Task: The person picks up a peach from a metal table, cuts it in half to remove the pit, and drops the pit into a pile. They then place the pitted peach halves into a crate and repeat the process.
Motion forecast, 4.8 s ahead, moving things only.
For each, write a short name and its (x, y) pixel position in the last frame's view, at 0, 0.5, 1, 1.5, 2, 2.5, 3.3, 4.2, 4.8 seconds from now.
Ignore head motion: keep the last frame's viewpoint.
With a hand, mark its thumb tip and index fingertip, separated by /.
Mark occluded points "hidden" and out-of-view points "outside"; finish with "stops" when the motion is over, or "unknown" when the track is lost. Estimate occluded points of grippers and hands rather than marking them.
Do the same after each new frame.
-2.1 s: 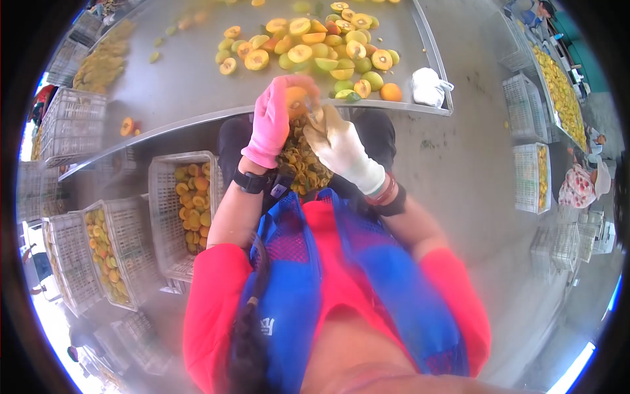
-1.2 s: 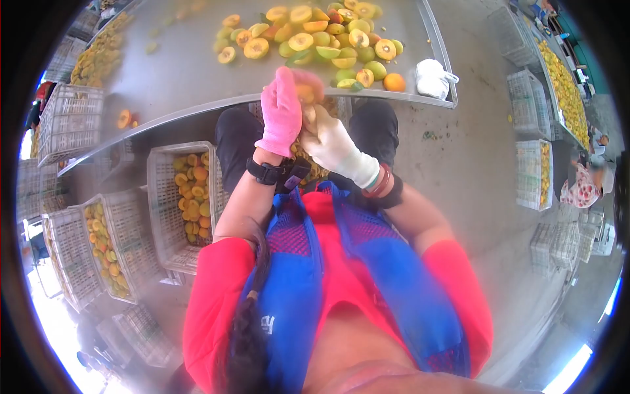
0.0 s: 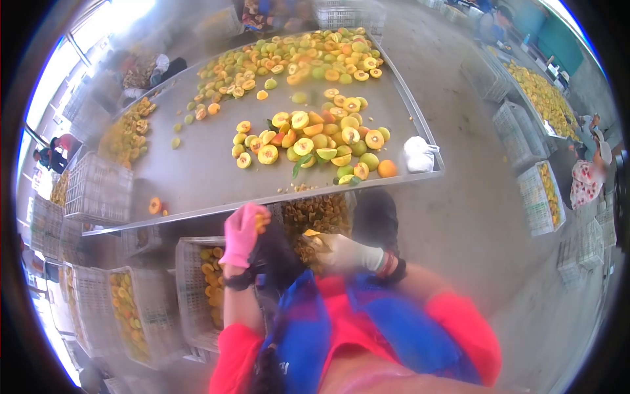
small pitting knife: (313, 238) (326, 230) (328, 226) (326, 219) (313, 197) (320, 194) (302, 208) (307, 217) (311, 215)
large yellow peach half: (268, 155) (268, 155) (278, 158) (288, 166) (294, 183) (300, 179) (302, 187) hidden hidden
left hand: (252, 206)/(263, 215) (249, 163)/(238, 153) (283, 159)/(270, 148) (293, 162)/(290, 158) (278, 172)/(292, 164) (294, 182)/(297, 165) (287, 185)/(298, 170) (216, 182)/(205, 171) (254, 132)/(248, 123)
right hand: (313, 251)/(311, 253) (327, 242)/(323, 234) (333, 237)/(333, 232) (325, 237)/(328, 229) (312, 212)/(317, 208) (313, 208)/(315, 199) (301, 231)/(306, 232) (310, 229)/(314, 225) (305, 221)/(307, 211)

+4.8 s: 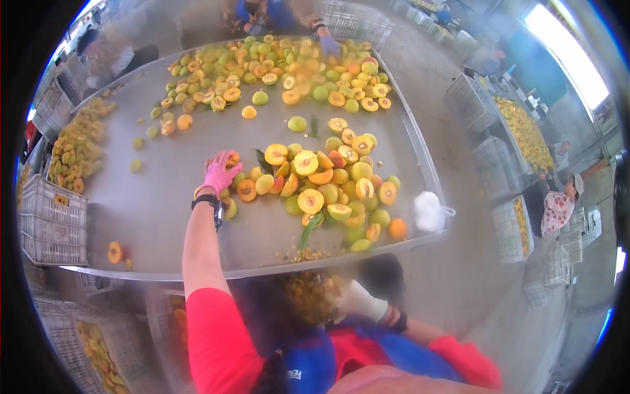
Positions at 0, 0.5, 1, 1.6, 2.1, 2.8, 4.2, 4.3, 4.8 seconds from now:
small pitting knife: (329, 294) (326, 286) (326, 281) (346, 291) (360, 313) (360, 308) (361, 302) (364, 302) (330, 308)
small orange peach half: (231, 160) (285, 247) stops
large yellow-orange peach half: (276, 154) (276, 154) (278, 151) (301, 255) (340, 317) (357, 316) (336, 334) (342, 339) (217, 354)
left hand: (241, 167)/(231, 151) (268, 169)/(258, 154) (285, 157)/(268, 143) (312, 255)/(295, 230) (335, 312)/(337, 289) (339, 304)/(354, 286) (315, 320)/(344, 308) (320, 324)/(348, 313) (200, 344)/(207, 333)
right hand: (325, 303)/(326, 290) (331, 311)/(332, 298) (328, 293)/(335, 290) (349, 308)/(350, 303) (359, 325)/(364, 318) (358, 325)/(360, 314) (347, 316)/(346, 305) (347, 313)/(347, 302) (338, 315)/(338, 307)

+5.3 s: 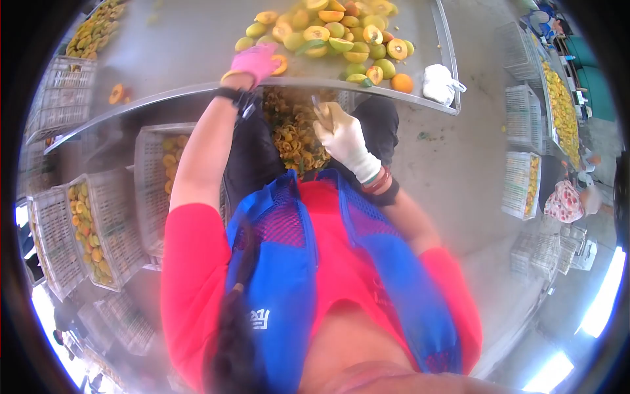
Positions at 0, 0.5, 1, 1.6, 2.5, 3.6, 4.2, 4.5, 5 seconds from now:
small pitting knife: (319, 107) (328, 104) (321, 106) (316, 104) (311, 121) (302, 131) (316, 103) (322, 109) (319, 115)
small orange peach half: (278, 65) (300, 67) (320, 86) (325, 82) (327, 102) hidden hidden hidden hidden
yellow-green peach half: (255, 56) (255, 56) (255, 56) (255, 56) (255, 56) (255, 56) (287, 75) (311, 93) (316, 97)
left hand: (278, 60)/(273, 50) (307, 71)/(303, 64) (300, 78)/(316, 72) (303, 78)/(317, 69) (304, 86)/(319, 82) (250, 51)/(235, 61) (294, 70)/(296, 57) (297, 73)/(321, 73) (290, 66)/(328, 82)
right hand: (318, 122)/(320, 111) (317, 118)/(319, 115) (311, 121)/(322, 118) (305, 123)/(305, 110) (302, 142)/(308, 142) (304, 150)/(310, 143) (315, 123)/(320, 113) (316, 119)/(326, 114) (311, 129)/(312, 117)

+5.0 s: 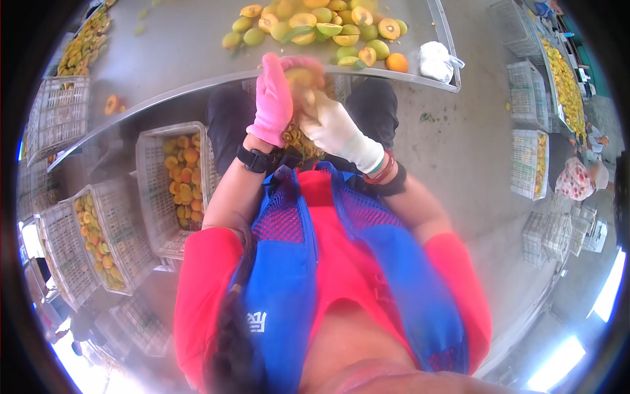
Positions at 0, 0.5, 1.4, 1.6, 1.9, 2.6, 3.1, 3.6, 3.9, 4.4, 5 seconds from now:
small pitting knife: (307, 101) (304, 107) (294, 119) (288, 141) (301, 128) (309, 113) (309, 90) (309, 89) (311, 95) (311, 98) (320, 88)
yellow-green peach half: (300, 83) (301, 89) (300, 99) (208, 83) hidden hidden hidden hidden hidden hidden hidden
yellow-orange peach half: hidden hidden hidden hidden hidden (272, 26) (282, 59) (274, 68) (299, 74) (309, 72) (306, 66)
left hand: (268, 55)/(312, 67) (272, 55)/(316, 82) (282, 62)/(309, 89) (189, 68)/(217, 72) (197, 80)/(189, 76) (280, 38)/(273, 21) (270, 59)/(285, 35) (281, 67)/(273, 50) (275, 61)/(301, 54) (288, 65)/(307, 54) (279, 61)/(306, 44)
right hand: (300, 116)/(300, 104) (298, 125)/(300, 123) (290, 143)/(285, 139) (296, 159)/(294, 151) (303, 143)/(308, 136) (311, 132)/(318, 125) (303, 115)/(303, 113) (307, 108)/(309, 100) (303, 110)/(308, 104) (300, 112)/(298, 98) (305, 101)/(308, 89)

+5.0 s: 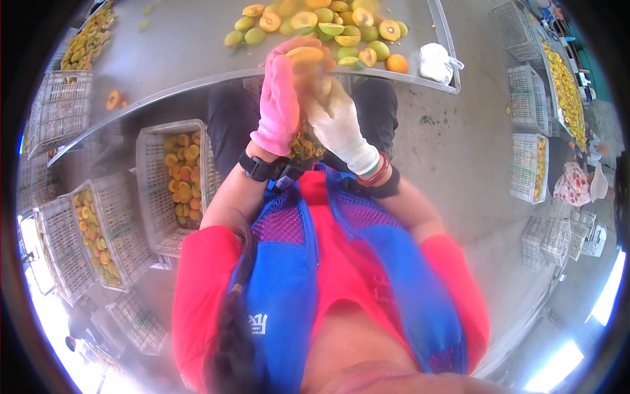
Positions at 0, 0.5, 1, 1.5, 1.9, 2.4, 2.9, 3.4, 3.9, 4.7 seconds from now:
small pitting knife: (320, 86) (313, 93) (307, 96) (310, 90) (310, 91) (303, 96) (308, 109) (302, 130) (289, 123) (315, 103)
yellow-orange peach half: (306, 62) (305, 66) (301, 72) (307, 63) (305, 65) (303, 69) (310, 87) (310, 109) (204, 101) hidden
left hand: (279, 56)/(306, 42) (287, 68)/(304, 47) (281, 48)/(313, 56) (285, 50)/(315, 51) (293, 57)/(314, 53) (285, 58)/(312, 56) (300, 67)/(324, 87) (310, 98)/(320, 106) (177, 87)/(207, 82) (274, 24)/(259, 17)
right hand: (305, 98)/(308, 87) (298, 102)/(296, 90) (296, 111)/(292, 107) (300, 108)/(300, 102) (299, 112)/(298, 106) (290, 109)/(292, 106) (301, 128)/(310, 127) (300, 146)/(300, 144) (286, 142)/(287, 143) (312, 118)/(315, 121)

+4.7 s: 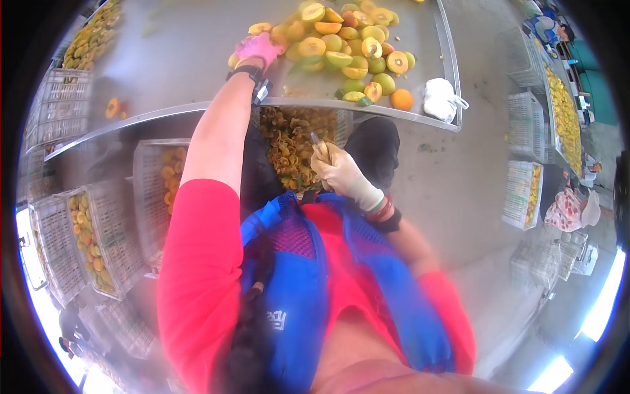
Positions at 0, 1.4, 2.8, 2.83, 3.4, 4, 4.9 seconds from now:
small pitting knife: (318, 145) (317, 151) (306, 171) (306, 171) (301, 169) (318, 160) (325, 162)
orange peach half: (277, 42) (304, 141) (313, 153) (313, 154) hidden hidden hidden
yellow peach half: (312, 46) (312, 46) (312, 46) (312, 46) (312, 46) (315, 48) (302, 63)
left hand: (281, 48)/(266, 37) (295, 121)/(319, 116) (300, 126)/(325, 141) (306, 131)/(326, 142) (182, 124)/(172, 127) (320, 54)/(317, 25) (309, 68)/(295, 53)
right hand: (314, 161)/(317, 162) (313, 166)/(314, 147) (302, 196)/(306, 195) (302, 197)/(305, 195) (305, 190)/(307, 181) (321, 184)/(326, 181) (319, 186)/(322, 179)

